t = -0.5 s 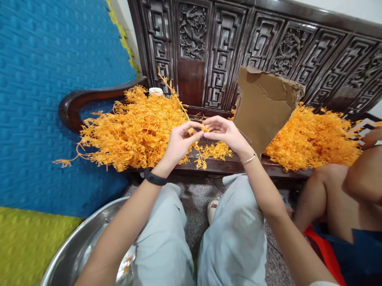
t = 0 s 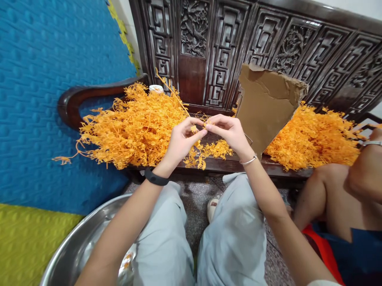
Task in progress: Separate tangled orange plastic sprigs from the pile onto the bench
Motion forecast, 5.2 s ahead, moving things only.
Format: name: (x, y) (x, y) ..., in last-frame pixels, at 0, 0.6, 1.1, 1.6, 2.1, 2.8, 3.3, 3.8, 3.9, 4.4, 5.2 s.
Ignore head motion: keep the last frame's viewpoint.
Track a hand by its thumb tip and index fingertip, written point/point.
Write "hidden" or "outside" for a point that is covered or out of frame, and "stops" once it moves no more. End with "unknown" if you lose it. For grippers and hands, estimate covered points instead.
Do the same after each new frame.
orange plastic sprig: (197, 135) (197, 136) (205, 139) (199, 140) (195, 141) (201, 143) (200, 142) (198, 139) (198, 139) (198, 136) (200, 139)
small orange plastic tuft: hidden hidden hidden hidden (225, 114) (217, 129) (221, 141) hidden hidden hidden hidden
left hand: (208, 131)/(204, 125) (210, 135)/(207, 135) (212, 136)/(209, 140) (206, 129)/(201, 138) (198, 124)/(187, 136) (202, 122)/(200, 128) (195, 125)/(198, 126) (200, 127)/(198, 124) (202, 127)/(198, 124) (207, 128)/(201, 128) (212, 135)/(209, 136)
right hand: (208, 128)/(209, 129) (209, 129)/(210, 133) (211, 131)/(210, 134) (210, 129)/(208, 130) (221, 113)/(219, 120) (217, 128)/(219, 125) (220, 141)/(221, 141) (219, 126)/(219, 125) (219, 119)/(217, 121) (205, 132)/(206, 128) (211, 128)/(216, 127)

